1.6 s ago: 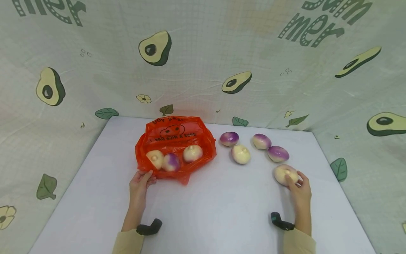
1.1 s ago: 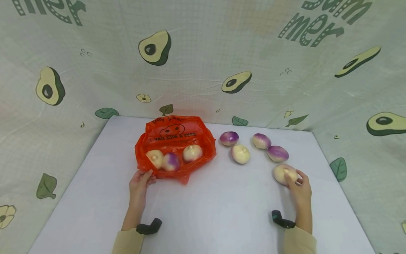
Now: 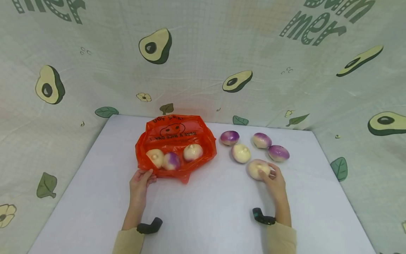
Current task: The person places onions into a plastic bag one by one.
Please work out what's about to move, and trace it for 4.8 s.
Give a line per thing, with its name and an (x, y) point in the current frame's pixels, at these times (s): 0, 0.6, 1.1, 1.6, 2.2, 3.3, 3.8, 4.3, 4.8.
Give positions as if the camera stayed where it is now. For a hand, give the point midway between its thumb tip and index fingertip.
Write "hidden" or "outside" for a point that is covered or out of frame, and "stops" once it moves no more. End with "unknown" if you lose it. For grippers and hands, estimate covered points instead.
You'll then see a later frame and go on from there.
white and purple onion: (259, 169) (248, 168) (239, 166) (228, 154) (209, 144) (201, 141) (200, 142) (194, 137) (193, 137)
right hand: (268, 168) (256, 167) (245, 164) (235, 153) (214, 142) (200, 139) (200, 141) (201, 143) (215, 143)

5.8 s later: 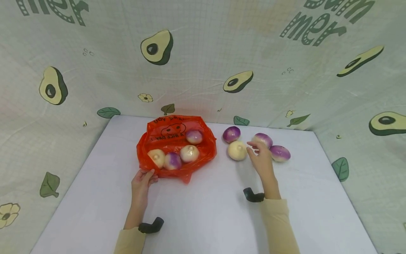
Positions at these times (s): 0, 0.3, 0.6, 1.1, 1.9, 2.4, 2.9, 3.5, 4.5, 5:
white and purple onion: (237, 150) (237, 150) (237, 150) (237, 150) (235, 149) (232, 151) (228, 155) (228, 152) (204, 142) (202, 144)
right hand: (250, 147) (249, 149) (248, 148) (244, 147) (240, 147) (237, 149) (232, 152) (231, 151) (203, 141) (200, 144)

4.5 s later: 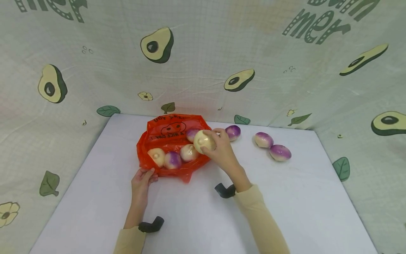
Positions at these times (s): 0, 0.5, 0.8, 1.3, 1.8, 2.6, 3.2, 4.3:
right hand: (203, 141) (200, 143) (200, 145) (202, 148) (201, 149) (206, 147) (229, 145) (279, 149)

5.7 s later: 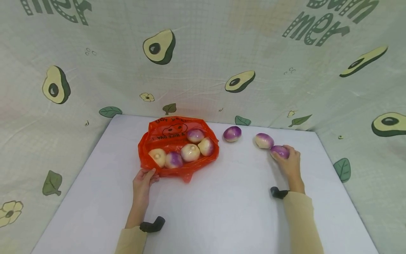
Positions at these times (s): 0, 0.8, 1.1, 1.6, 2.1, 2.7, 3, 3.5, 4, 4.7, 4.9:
purple-topped onion: (280, 152) (276, 157) (273, 160) (262, 167) (251, 174) (242, 173) (234, 169) (216, 157) (196, 151) (177, 146) (174, 146)
right hand: (283, 150) (280, 154) (278, 156) (266, 164) (254, 172) (244, 171) (236, 166) (217, 155) (195, 149) (175, 144) (172, 144)

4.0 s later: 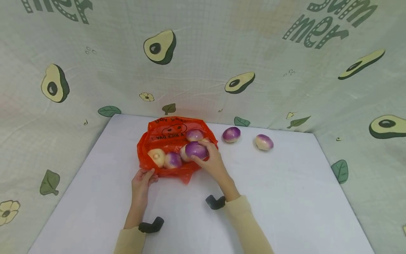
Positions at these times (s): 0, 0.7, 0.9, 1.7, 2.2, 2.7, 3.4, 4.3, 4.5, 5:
purple-topped onion: (196, 151) (177, 146) (174, 146) (169, 146) stops
right hand: (195, 150) (175, 144) (171, 144) (167, 151) (163, 154) (162, 155) (199, 143) (256, 138) (262, 139) (266, 143)

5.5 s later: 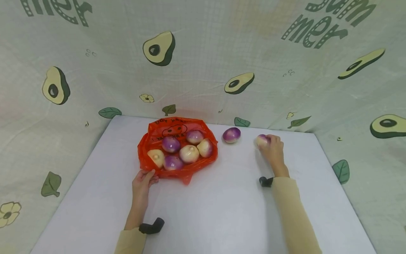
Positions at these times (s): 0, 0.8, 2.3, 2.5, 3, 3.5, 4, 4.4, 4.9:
white and purple onion: (263, 142) (264, 142) (253, 148) (251, 149) (247, 149) (240, 141) (221, 136) (201, 139) (187, 141)
right hand: (267, 142) (268, 141) (258, 148) (255, 149) (252, 149) (245, 141) (227, 137) (206, 138) (189, 139)

